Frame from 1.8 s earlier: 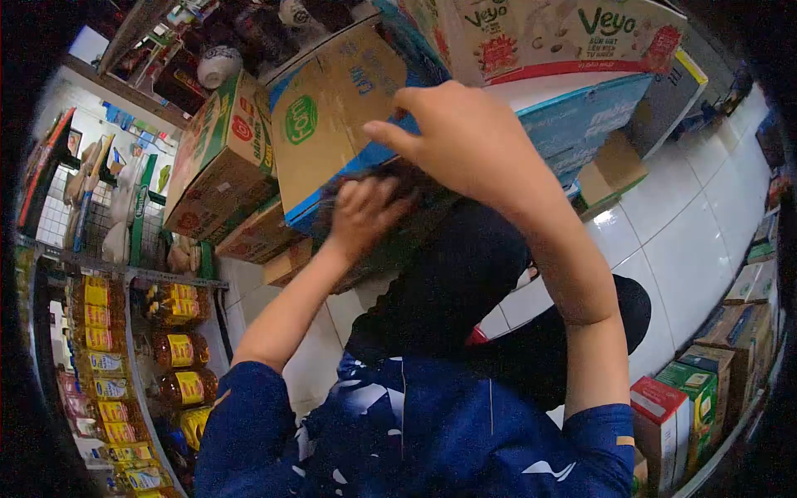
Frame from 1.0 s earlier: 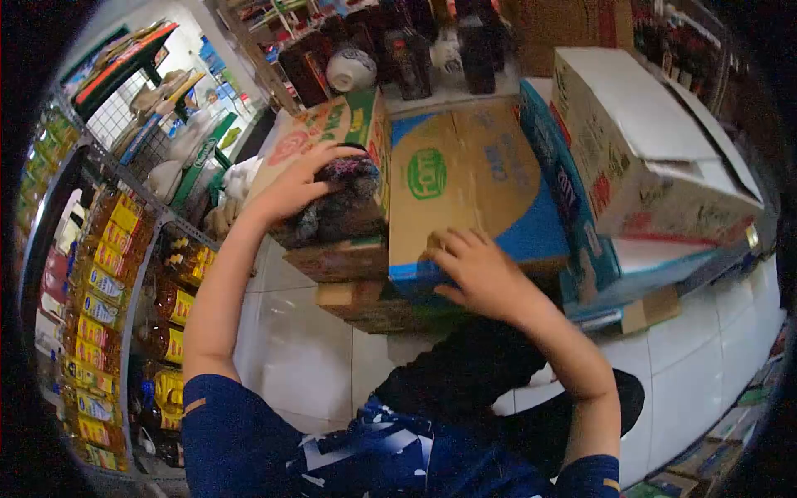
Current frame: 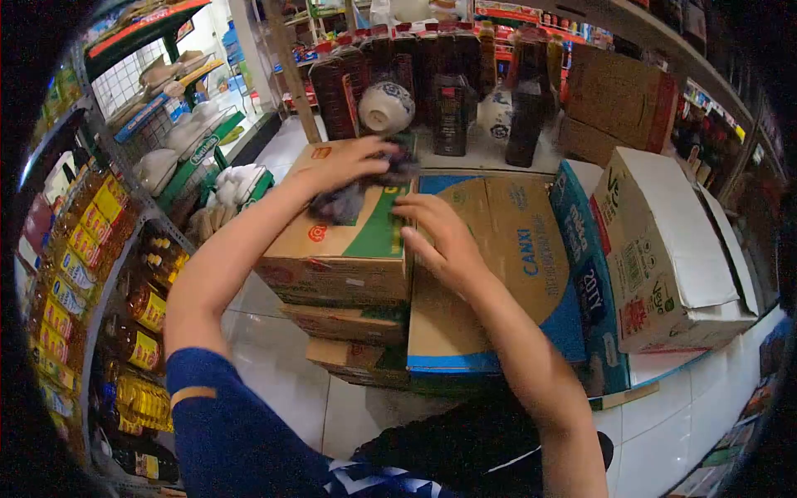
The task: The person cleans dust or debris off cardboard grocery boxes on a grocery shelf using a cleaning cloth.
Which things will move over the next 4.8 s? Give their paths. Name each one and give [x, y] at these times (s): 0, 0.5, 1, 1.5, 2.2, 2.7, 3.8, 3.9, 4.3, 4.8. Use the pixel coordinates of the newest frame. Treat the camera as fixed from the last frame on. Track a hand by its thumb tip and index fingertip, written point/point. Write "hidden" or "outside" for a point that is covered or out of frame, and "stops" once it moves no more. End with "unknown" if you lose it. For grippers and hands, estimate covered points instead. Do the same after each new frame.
dark patterned cleaning cloth: [361, 184] [308, 217] [306, 163] [275, 270] [345, 325] [342, 346] [448, 274] [485, 212] [448, 215] [521, 283]
left hand: [382, 172]/[393, 151] [323, 201]/[331, 172] [316, 152]/[316, 133] [281, 266]/[258, 244] [342, 333]/[347, 322] [377, 350]/[348, 341] [428, 278]/[450, 243] [468, 212]/[495, 187] [472, 204]/[482, 188] [536, 267]/[547, 243]
right hand: [408, 231]/[402, 212] [419, 223]/[420, 209] [420, 227]/[420, 208] [428, 224]/[429, 212] [433, 224]/[433, 218] [429, 226]/[432, 220] [479, 203]/[471, 214] [509, 198]/[501, 203] [534, 202]/[526, 201] [533, 273]/[542, 256]

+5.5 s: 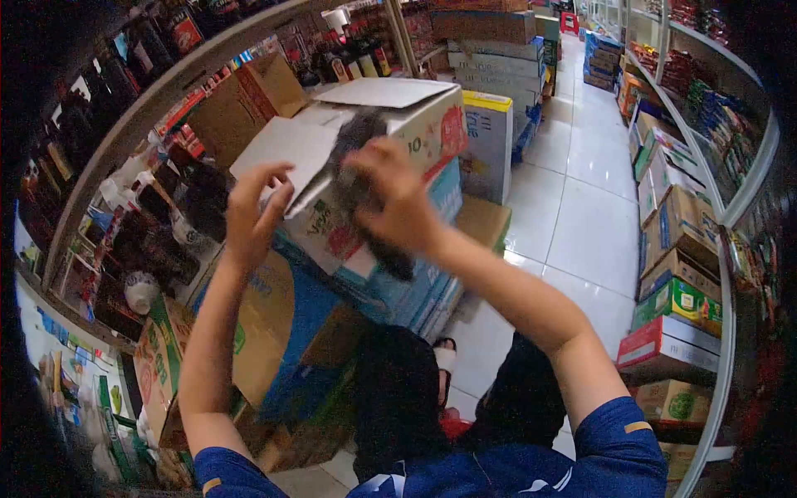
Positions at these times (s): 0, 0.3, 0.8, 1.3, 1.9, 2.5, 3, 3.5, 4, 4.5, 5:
dark patterned cleaning cloth: [364, 187] [420, 140] [344, 192] [406, 171] [328, 239] [320, 240] [299, 188] [281, 171] [344, 103] [415, 96] [432, 149]
left hand: [287, 189]/[286, 172] [294, 226]/[282, 189] [310, 252]/[261, 212] [312, 238]/[266, 200] [316, 240]/[273, 205] [302, 249]/[274, 203] [326, 244]/[279, 208] [330, 247]/[293, 210] [324, 245]/[286, 207] [331, 245]/[279, 207] [325, 242]/[274, 207]
right hand: [365, 198]/[359, 158] [414, 141]/[420, 116] [337, 209]/[347, 170] [404, 153]/[417, 138] [329, 235]/[323, 214] [325, 235]/[315, 219] [286, 178]/[257, 170] [236, 167]/[226, 161] [326, 100]/[327, 91] [387, 95]/[399, 74] [428, 109]/[437, 89]

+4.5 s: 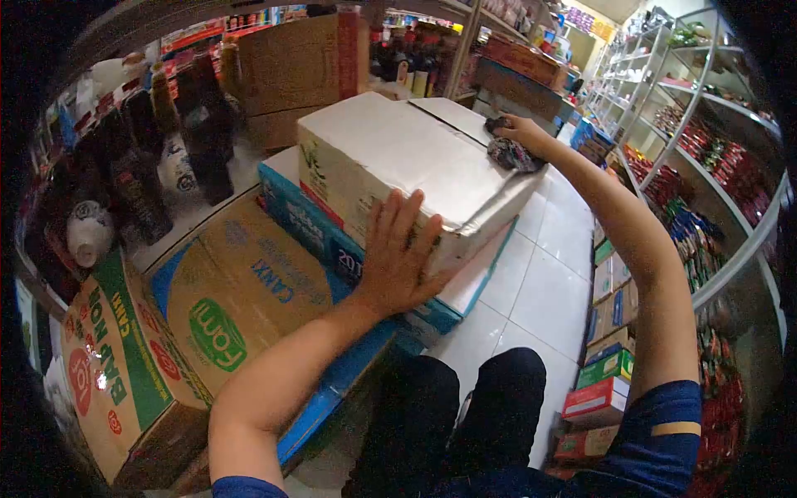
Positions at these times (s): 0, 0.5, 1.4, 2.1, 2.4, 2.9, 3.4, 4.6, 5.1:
dark patterned cleaning cloth: [511, 148] [525, 207] [496, 272] [503, 263] [499, 267] [499, 269] [501, 275] [503, 269] [503, 262]
left hand: [453, 273]/[436, 213] [450, 268]/[436, 211] [423, 277]/[403, 221] [421, 283]/[400, 228] [427, 274]/[405, 217] [413, 274]/[391, 217] [489, 360]/[532, 328] [480, 372]/[522, 343] [481, 368]/[518, 342]
right hand: [493, 135]/[499, 119] [541, 173]/[551, 159] [501, 259]/[522, 244] [504, 251]/[520, 236] [502, 254]/[515, 240] [502, 261]/[516, 245] [491, 280]/[516, 260] [496, 280]/[518, 261] [494, 272]/[519, 251]

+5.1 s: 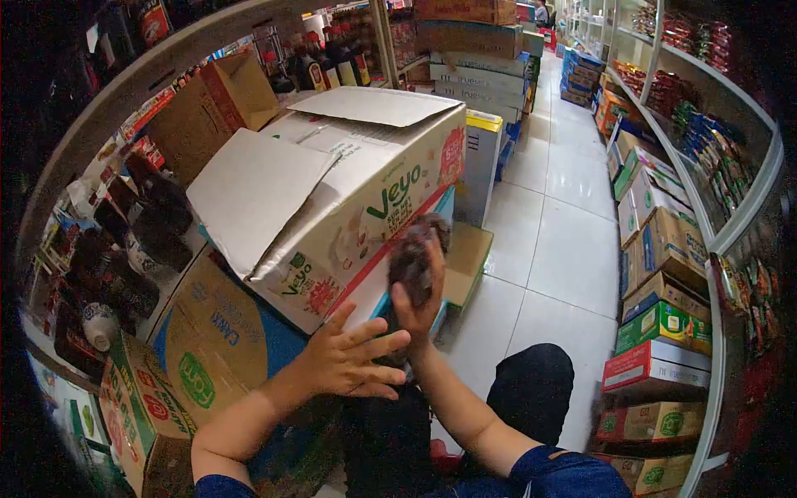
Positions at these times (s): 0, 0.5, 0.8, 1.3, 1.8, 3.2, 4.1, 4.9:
dark patterned cleaning cloth: [415, 261] [422, 251] [430, 253] [378, 290] [409, 274] [288, 237] [427, 186] [360, 245]
left hand: [397, 396]/[415, 373] [395, 394]/[414, 370] [397, 389]/[411, 364] [396, 391]/[407, 367] [393, 391]/[390, 363] unknown
right hand: [405, 276]/[436, 240] [418, 268]/[435, 236] [423, 263]/[443, 234] [392, 291]/[404, 262] [404, 277]/[412, 260] [309, 273]/[303, 211] [413, 184]/[423, 164] [360, 240]/[365, 204]

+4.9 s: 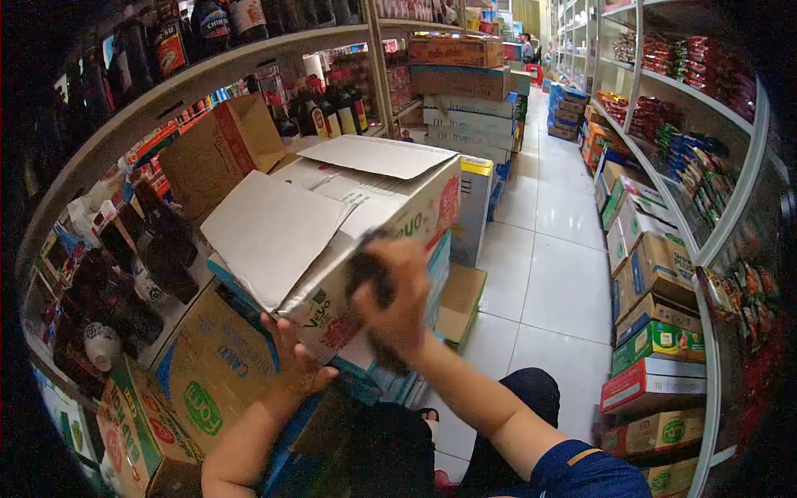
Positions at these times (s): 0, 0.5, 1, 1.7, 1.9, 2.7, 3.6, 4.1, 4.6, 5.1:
dark patterned cleaning cloth: [374, 284] [429, 255] [401, 270] [380, 275] [435, 253] [410, 269] [323, 322] [419, 273] [439, 270] [440, 260]
right hand: [372, 280]/[378, 249] [430, 223]/[441, 203] [398, 247]/[412, 221] [380, 256]/[393, 230] [436, 216]/[450, 198] [409, 233]/[426, 211] [329, 315]/[334, 288] [425, 230]/[432, 218] [443, 238]/[448, 232] [437, 236]/[444, 225]

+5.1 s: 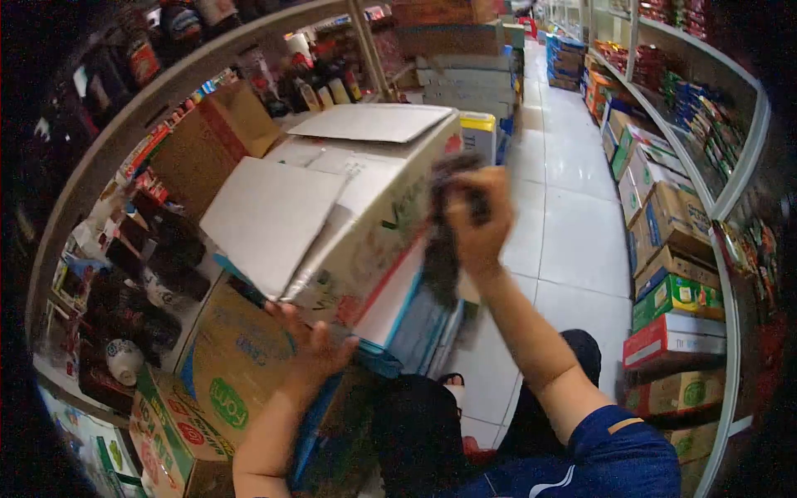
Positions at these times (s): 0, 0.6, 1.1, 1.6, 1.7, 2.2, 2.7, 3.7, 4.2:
dark patterned cleaning cloth: [446, 224] [286, 229] [312, 187] [308, 197] [313, 219] [331, 221] [384, 172] [382, 134] [429, 122]
left hand: [354, 344]/[324, 319] [319, 311]/[292, 280] [320, 308]/[290, 285] [320, 310]/[293, 282] [323, 309]/[296, 282] [330, 308]/[297, 283] [325, 307]/[297, 281] stops
right hand: [440, 199]/[446, 186] [211, 249]/[207, 236] [234, 202]/[227, 184] [227, 204]/[229, 186] [227, 222]/[230, 202] [281, 225]/[283, 204] [301, 165]/[303, 149] [314, 134]/[314, 119] [366, 118]/[366, 106]

